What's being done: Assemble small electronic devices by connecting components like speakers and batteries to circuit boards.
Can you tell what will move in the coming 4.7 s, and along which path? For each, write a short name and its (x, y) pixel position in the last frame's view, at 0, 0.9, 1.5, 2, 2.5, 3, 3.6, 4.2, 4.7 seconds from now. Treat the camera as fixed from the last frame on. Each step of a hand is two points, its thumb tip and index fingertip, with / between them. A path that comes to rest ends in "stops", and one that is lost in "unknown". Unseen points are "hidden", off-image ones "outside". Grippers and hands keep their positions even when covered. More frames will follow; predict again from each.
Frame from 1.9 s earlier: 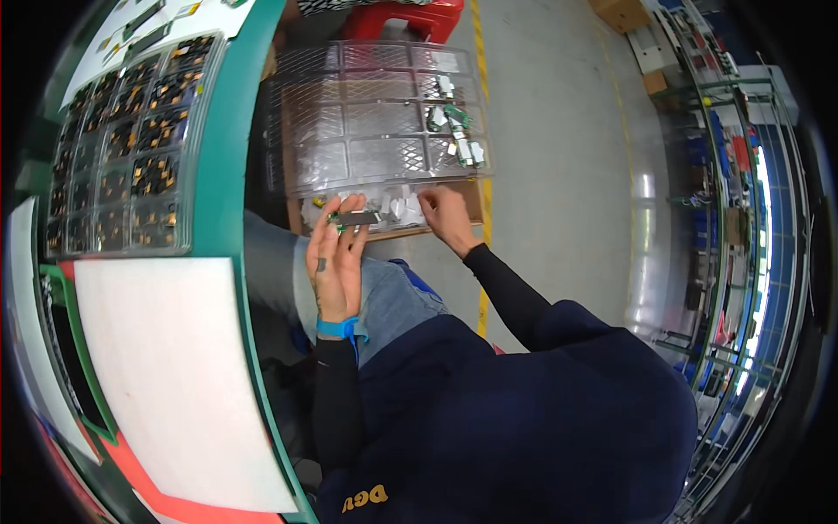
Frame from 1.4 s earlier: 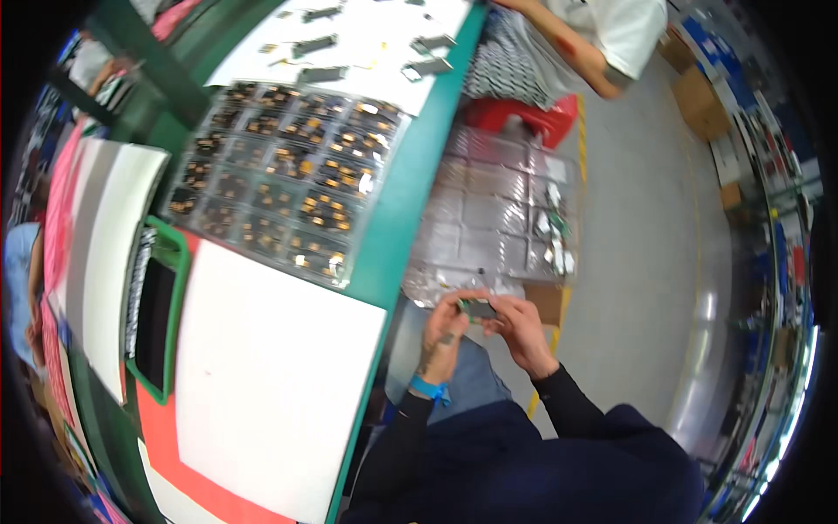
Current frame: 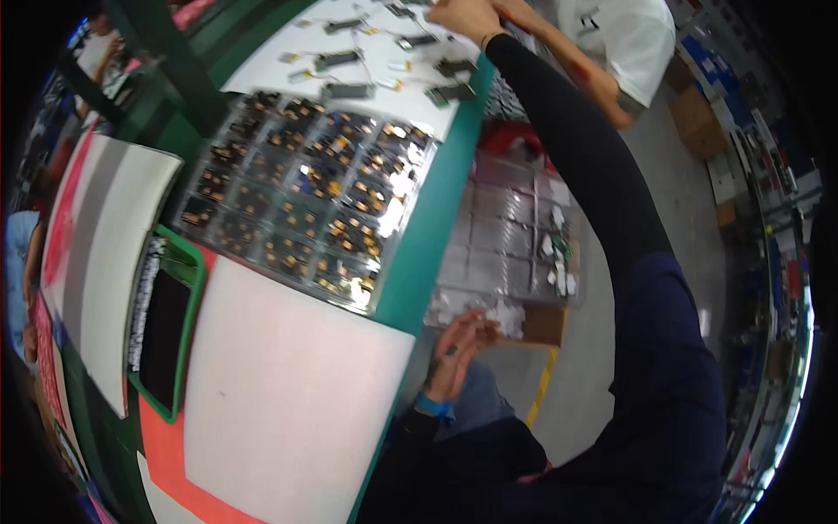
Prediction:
small green circuit board with dark panel: (547, 245) (544, 242) (547, 240) (521, 243) (508, 284) (487, 314) (492, 319) (486, 329) (482, 323)
right hand: (436, 19)/(450, 20) (538, 239)/(548, 246) (558, 233)/(555, 236) (533, 241)/(538, 244) (529, 286)/(526, 284) (504, 325)/(500, 321) (511, 321)/(502, 325) (492, 336)/(492, 324) (494, 341)/(491, 332)

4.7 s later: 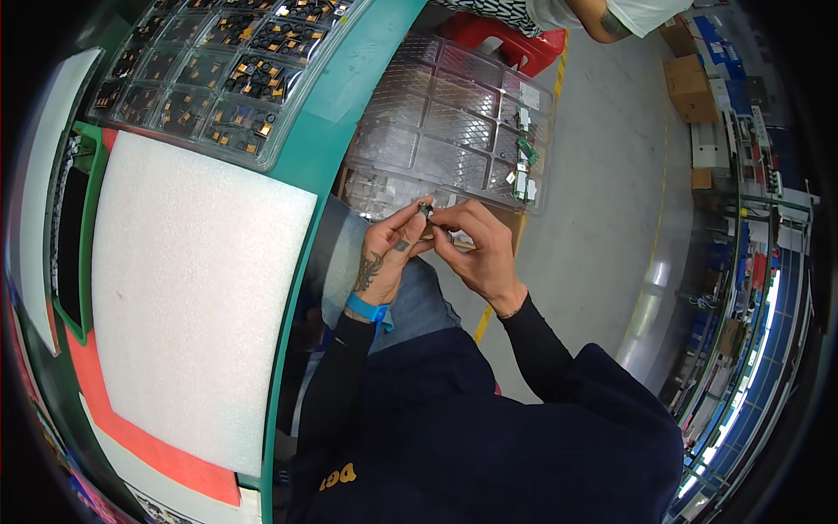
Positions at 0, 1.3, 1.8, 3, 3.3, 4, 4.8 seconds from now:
left hand: (424, 220)/(429, 200) (416, 217)/(424, 193) (400, 209)/(414, 187) (414, 214)/(428, 199) (412, 211)/(426, 198) (410, 208)/(428, 198) (394, 206)/(407, 186)
right hand: (439, 233)/(436, 221) (428, 237)/(427, 219) (427, 231)/(427, 209) (448, 234)/(444, 226) (449, 234)/(443, 221) (447, 246)/(441, 233) (427, 249)/(425, 238)

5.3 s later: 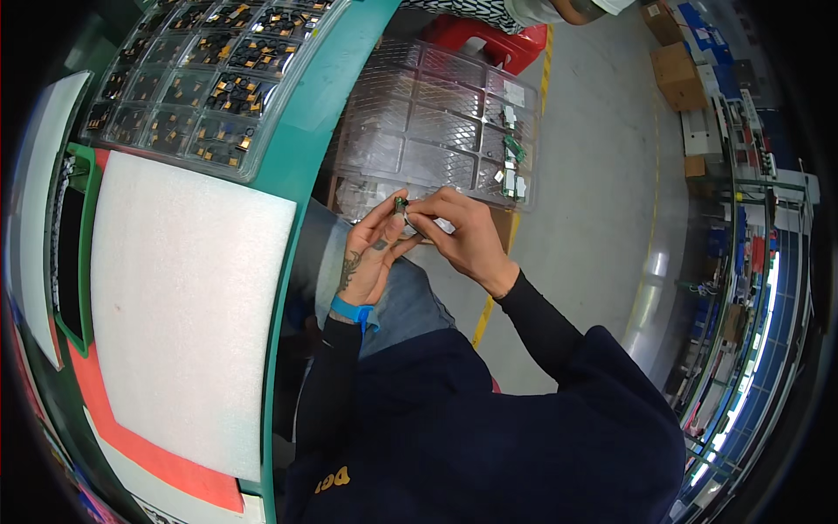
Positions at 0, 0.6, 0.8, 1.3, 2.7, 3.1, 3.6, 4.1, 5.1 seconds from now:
small green circuit board with dark panel: (403, 211) (402, 210) (399, 210) (410, 213) (413, 218) (415, 219) (412, 222) (417, 226) (416, 214)
left hand: (399, 220)/(402, 194) (398, 220)/(401, 195) (397, 218)/(399, 192) (409, 225)/(408, 194) (418, 238)/(414, 202) (421, 241)/(415, 202) (417, 246)/(409, 206) (421, 248)/(414, 207) (403, 232)/(405, 192)
right hand: (419, 222)/(414, 213) (414, 219)/(410, 211) (415, 221)/(411, 214) (423, 224)/(421, 220) (426, 237)/(426, 234) (430, 239)/(434, 230) (429, 241)/(432, 229) (434, 243)/(434, 230) (441, 204)/(425, 207)

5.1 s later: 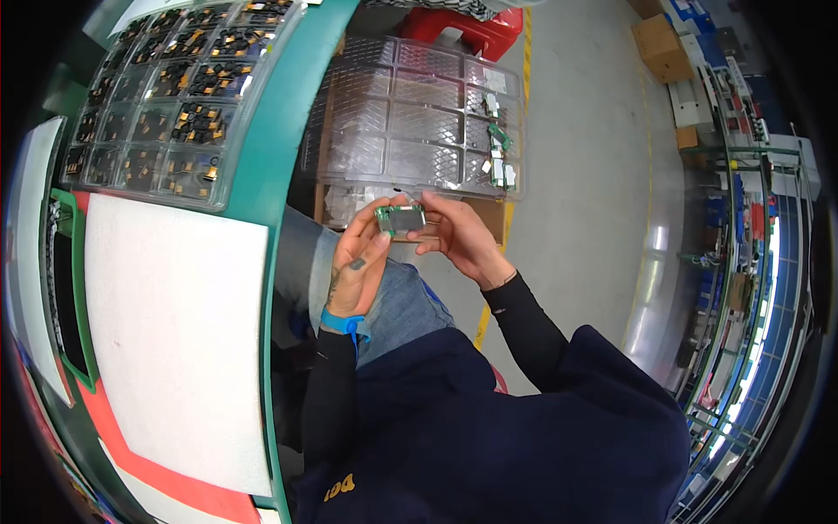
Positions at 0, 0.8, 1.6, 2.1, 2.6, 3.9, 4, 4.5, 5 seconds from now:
small green circuit board with dark panel: (402, 219) outside hidden hidden hidden hidden hidden hidden hidden
small green circuit board with dark panel: (491, 103) (491, 103) (491, 103) (495, 109) (517, 99) (423, 215) (416, 218) (405, 225) (400, 221)
white adhesive backing paper: hidden hidden hidden (493, 107) hidden (426, 217) (418, 220) (408, 231) (405, 229)
left hand: (390, 239)/(389, 197) (391, 223)/(402, 199) (382, 221)/(394, 201) (385, 229)/(397, 212) (389, 223)/(401, 208) (398, 230)/(393, 203) (389, 225)/(383, 198) (386, 227)/(395, 202) (396, 233)/(397, 207)
right hand: (427, 205)/(411, 210) outside outside (502, 109)/(507, 115) (520, 94)/(523, 96) (443, 222)/(437, 227) (439, 222)/(434, 228) (426, 227)/(425, 236) (413, 232)/(409, 227)

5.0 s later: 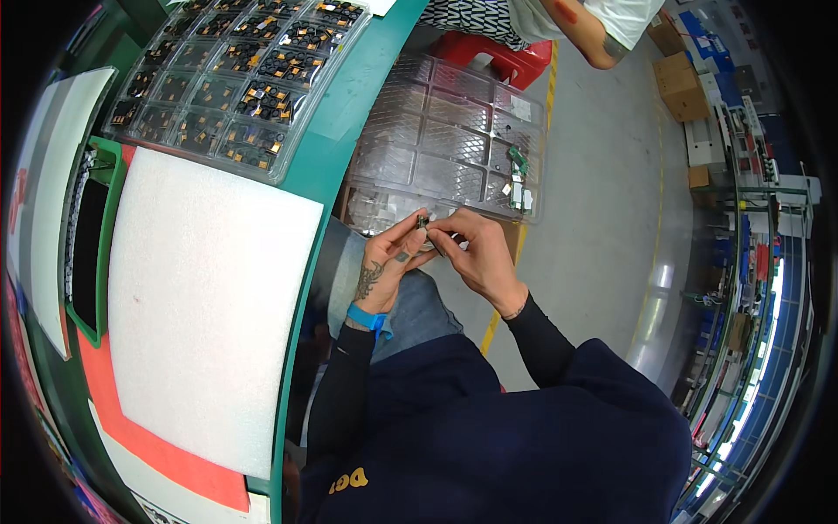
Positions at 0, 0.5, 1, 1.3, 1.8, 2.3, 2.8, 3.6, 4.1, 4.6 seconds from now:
small green circuit board with dark panel: (424, 227) (424, 224) (418, 224) (412, 220) (464, 190) hidden outside hidden hidden hidden
small green circuit board with dark panel: (517, 159) (517, 159) (517, 159) (517, 159) (517, 159) (517, 159) (517, 159) (516, 157) (542, 154) (427, 216)
white adhesive backing paper: (429, 233) (427, 232) (455, 220) hidden hidden hidden hidden hidden hidden hidden
left hand: (422, 236)/(423, 214) (423, 235)/(422, 208) (403, 231)/(407, 205) (390, 223)/(398, 199) (404, 231)/(412, 204) (414, 224)/(429, 207) (393, 222)/(418, 211) (398, 224)/(416, 214) (399, 221)/(416, 210) (406, 221)/(409, 203)
right hand: (437, 237)/(434, 232) (437, 237)/(433, 231) (457, 225)/(454, 222) (473, 221)/(469, 221) (482, 171)/(472, 176) outside outside (517, 162)/(522, 159) (541, 149)/(542, 146) (448, 225)/(442, 203)

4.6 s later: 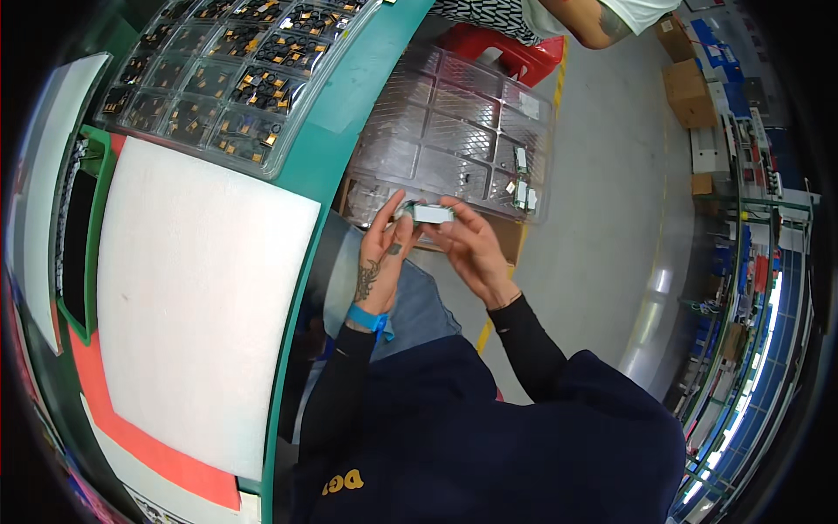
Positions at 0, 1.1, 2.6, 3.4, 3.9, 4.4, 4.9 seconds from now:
small green circuit board with dark panel: (429, 214) (401, 216) (481, 75) outside hidden hidden hidden
small green circuit board with dark panel: (521, 159) (521, 159) (521, 159) (521, 159) (521, 159) (542, 148) (485, 189)
right hand: (450, 223)/(445, 199) (420, 225)/(417, 221) (524, 62)/(499, 63) outside (530, 135)/(535, 143) (533, 146)/(536, 153) (500, 191)/(490, 184)

